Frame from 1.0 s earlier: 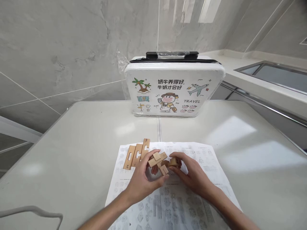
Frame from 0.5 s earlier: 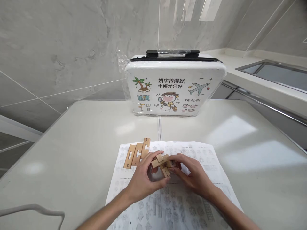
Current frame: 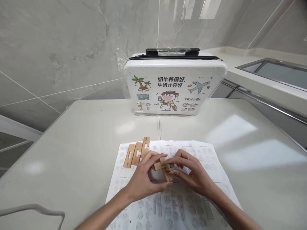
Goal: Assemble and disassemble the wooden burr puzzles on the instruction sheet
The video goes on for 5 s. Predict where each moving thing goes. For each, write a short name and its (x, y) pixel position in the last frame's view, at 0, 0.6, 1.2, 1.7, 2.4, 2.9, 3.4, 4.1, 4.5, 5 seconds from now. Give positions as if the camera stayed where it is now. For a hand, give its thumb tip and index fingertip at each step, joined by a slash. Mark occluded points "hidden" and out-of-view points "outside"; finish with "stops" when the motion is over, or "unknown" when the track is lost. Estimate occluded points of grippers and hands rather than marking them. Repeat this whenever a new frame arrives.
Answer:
wooden cross-shaped burr puzzle: (165, 167) (163, 170) (171, 156) (195, 140) (203, 142) stops
flat wooden piece with closed slot: (130, 156) (130, 156) (130, 156) hidden hidden (137, 158) (136, 155) (127, 143) (134, 141) (153, 153)
flat wooden C-notched piece: (137, 154) (137, 154) (137, 154) (138, 156) (144, 159) (144, 159) (144, 157) (148, 147) stops
flat wooden C-notched piece: (145, 147) (145, 147) (145, 147) (145, 149) (151, 160) (152, 160) (152, 161) (156, 170) stops
left hand: (173, 185)/(169, 157) (172, 189)/(169, 157) (160, 170)/(158, 144) (150, 169)/(147, 137) (154, 181)/(153, 143) (146, 177)/(147, 148) (142, 170)/(144, 144) (127, 145)/(129, 143) (133, 144)/(136, 141) (148, 153)/(155, 153)
right hand: (171, 169)/(164, 165) (170, 165)/(172, 172) (177, 155)/(178, 173) (193, 141)/(189, 146) (200, 140)/(196, 145) (165, 178)/(159, 171) (161, 181)/(152, 169) (158, 184)/(157, 174) (159, 184)/(159, 175) (158, 187)/(160, 179)

